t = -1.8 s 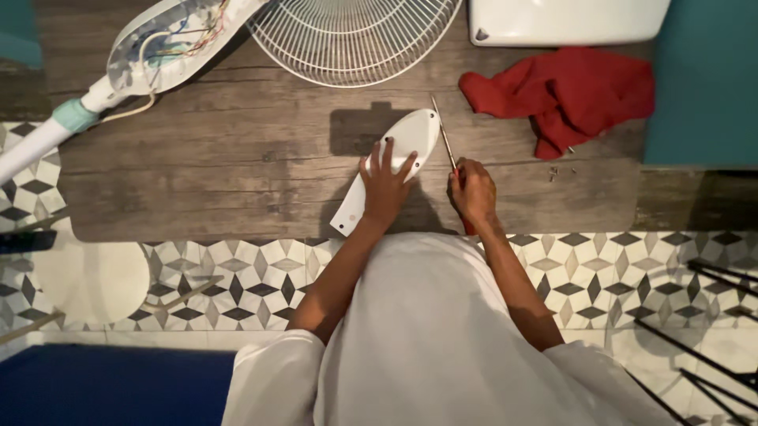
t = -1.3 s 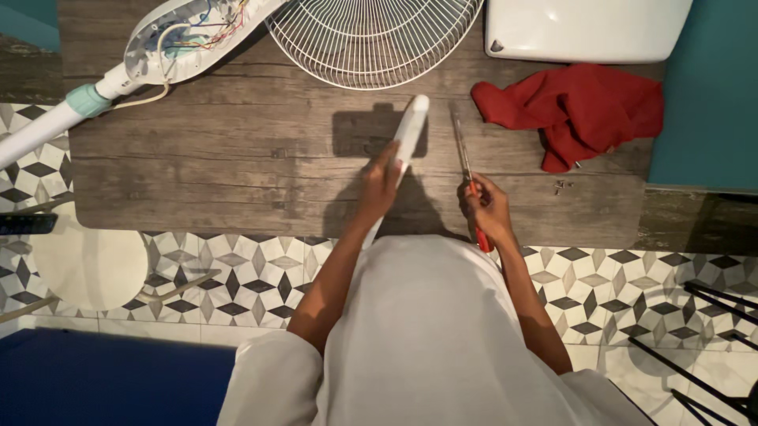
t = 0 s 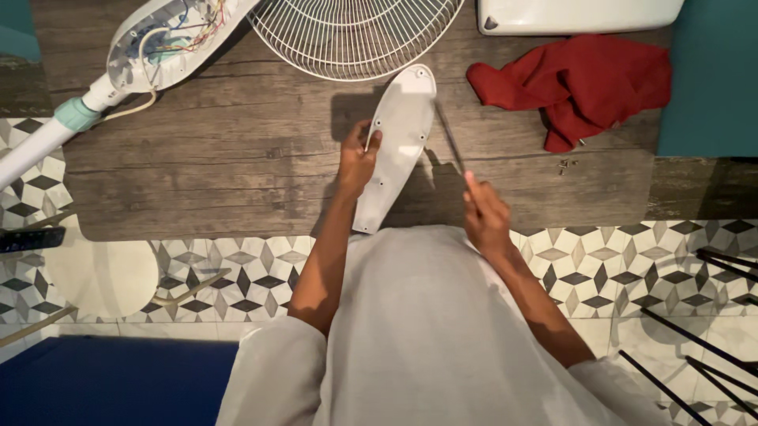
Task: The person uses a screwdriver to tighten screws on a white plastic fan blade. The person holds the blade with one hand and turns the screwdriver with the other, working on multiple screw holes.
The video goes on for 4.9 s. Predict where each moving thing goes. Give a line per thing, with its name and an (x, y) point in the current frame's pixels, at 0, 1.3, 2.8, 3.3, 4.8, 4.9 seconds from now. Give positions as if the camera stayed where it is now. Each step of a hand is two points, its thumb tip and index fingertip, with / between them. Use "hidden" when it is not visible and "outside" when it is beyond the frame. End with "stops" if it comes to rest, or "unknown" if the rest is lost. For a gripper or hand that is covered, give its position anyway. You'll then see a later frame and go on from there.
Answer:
white oval plastic fan cover: (397, 144) (419, 137) (445, 144) (441, 145) (468, 115) (465, 116)
red-handled screwdriver: (469, 175) (507, 193) (483, 171) (479, 161) (503, 144) (503, 138)
left hand: (380, 133)/(377, 124) (404, 123)/(398, 111) (455, 184)/(417, 110) (424, 139)/(425, 117) (455, 122)/(453, 97) (452, 121)/(449, 97)
right hand: (465, 189)/(467, 166) (509, 212)/(514, 192) (491, 159)/(480, 163) (486, 148)/(476, 153) (498, 128)/(511, 134) (498, 120)/(507, 126)

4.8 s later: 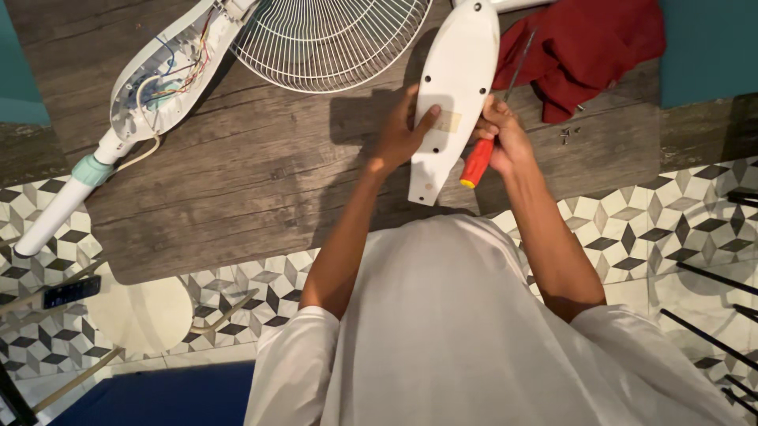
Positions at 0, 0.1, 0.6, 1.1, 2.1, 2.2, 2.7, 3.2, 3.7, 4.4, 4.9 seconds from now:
white oval plastic fan cover: (451, 97) (450, 99) (444, 105) (440, 106) (363, 122) (358, 124) (364, 125) (378, 110) (382, 121) (369, 150) (370, 151)
red-handled screwdriver: (495, 118) (495, 113) (490, 112) (487, 120) (446, 180) (440, 182) (447, 186) (482, 164) (454, 186) (451, 170) (457, 163)
left hand: (439, 107)/(433, 82) (436, 106)/(429, 83) (434, 106)/(425, 84) (428, 118)/(417, 94) (352, 114)/(356, 107) (346, 118)/(350, 108) (360, 121)/(361, 112) (385, 117)/(382, 95) (385, 137)/(380, 123) (378, 128)/(364, 127) (380, 129)/(369, 115)
right hand: (486, 103)/(500, 107) (484, 96)/(495, 100) (476, 96)/(490, 100) (481, 92)/(480, 104) (447, 186)/(443, 172) (442, 190)/(436, 173) (445, 190)/(436, 178) (475, 169)/(469, 154) (454, 199)/(439, 176) (457, 183)/(446, 161) (480, 179)/(464, 157)

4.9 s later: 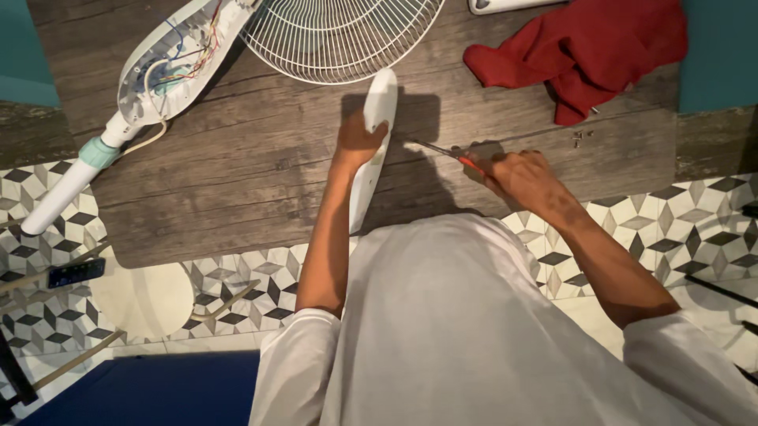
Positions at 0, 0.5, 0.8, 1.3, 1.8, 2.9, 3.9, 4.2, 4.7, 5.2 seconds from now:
red-handled screwdriver: (463, 160) (461, 155) (464, 154) (468, 148) (470, 144) (472, 142) (464, 143) (465, 138) (461, 157) (448, 150)
left hand: (386, 122)/(376, 107) (385, 119)/(372, 112) (386, 120)/(374, 109) (383, 120)/(375, 110) (382, 121)/(376, 109) (381, 119)/(373, 101) (381, 120)/(374, 100) (381, 122)/(376, 106) (379, 134)/(356, 117) (376, 130)/(357, 108)
right hand: (485, 177)/(470, 154) (513, 188)/(485, 151) (505, 161)/(502, 176) (508, 160)/(508, 153) (510, 162)/(508, 142) (510, 157)/(508, 139) (503, 168)/(492, 148) (500, 157)/(506, 144) (493, 182)/(511, 159) (474, 167)/(494, 148)

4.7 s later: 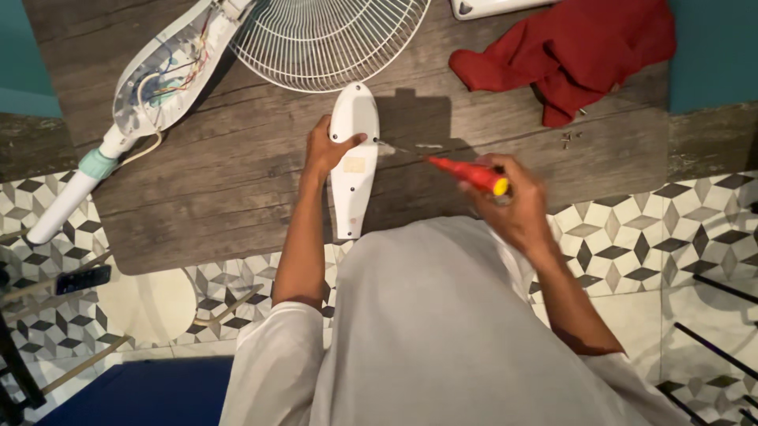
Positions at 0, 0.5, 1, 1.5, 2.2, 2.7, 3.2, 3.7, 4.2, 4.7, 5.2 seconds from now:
red-handled screwdriver: (434, 161) (416, 154) (402, 152) (393, 147) (406, 154) (423, 154) (434, 152) (436, 151) (442, 147) (446, 148) (440, 152)
left hand: (365, 138)/(342, 122) (362, 135)/(343, 113) (362, 135)/(343, 114) (364, 134)/(342, 116) (363, 133)/(342, 114) (362, 134)/(352, 115) (363, 135)/(354, 118) (361, 132)/(352, 117) (362, 132)/(357, 117) (366, 132)/(357, 110) (365, 131)/(358, 110)
right hand: (465, 185)/(482, 162) (443, 171)/(460, 152) (423, 167)/(441, 147) (411, 165)/(425, 141) (447, 184)/(456, 148) (474, 180)/(475, 155) (484, 176)/(478, 150) (484, 170)/(475, 148) (489, 159)/(481, 147) (489, 154)/(484, 155) (480, 150)/(465, 170)

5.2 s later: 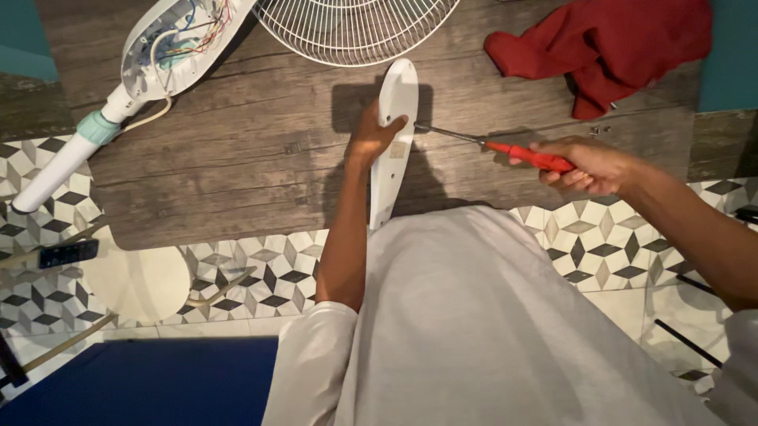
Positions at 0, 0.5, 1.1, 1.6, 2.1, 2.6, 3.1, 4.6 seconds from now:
red-handled screwdriver: (490, 144) (494, 142) (494, 145) (495, 152) (491, 159) (491, 162) (494, 159) (501, 154)
right hand: (535, 145)/(515, 164) (557, 128)/(535, 147) (546, 140)/(535, 156) (532, 169)/(524, 155) (534, 179)/(530, 156) (531, 189)/(515, 165) (533, 173)/(519, 170) (552, 156)/(540, 174)

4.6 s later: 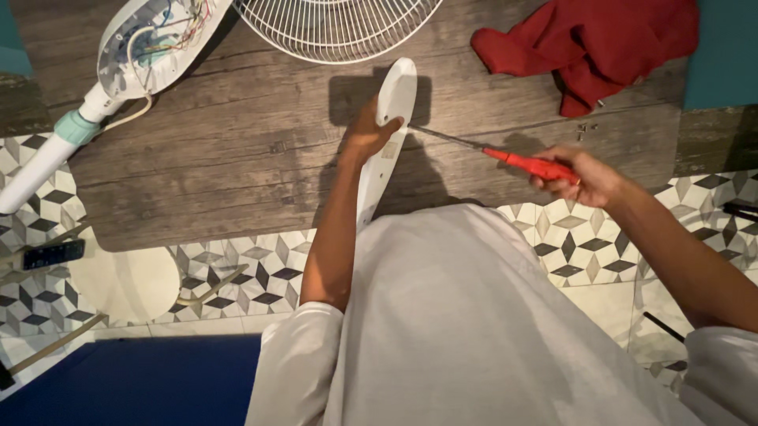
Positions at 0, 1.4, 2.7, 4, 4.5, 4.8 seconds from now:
white oval plastic fan cover: (388, 140) (391, 138) (356, 143) (330, 157) (334, 155) (338, 148)
red-handled screwdriver: (489, 151) (483, 154) (445, 155) (422, 165) (419, 171) (428, 174)
left hand: (401, 121)/(389, 93) (404, 118)/(394, 91) (362, 133)/(349, 107) (337, 148)/(321, 121) (341, 147)/(327, 119) (347, 142)/(332, 110)
right hand: (539, 153)/(527, 171) (531, 185)/(515, 155) (489, 177)/(473, 151) (459, 175)/(450, 164) (458, 191)/(449, 174) (469, 172)/(454, 191)

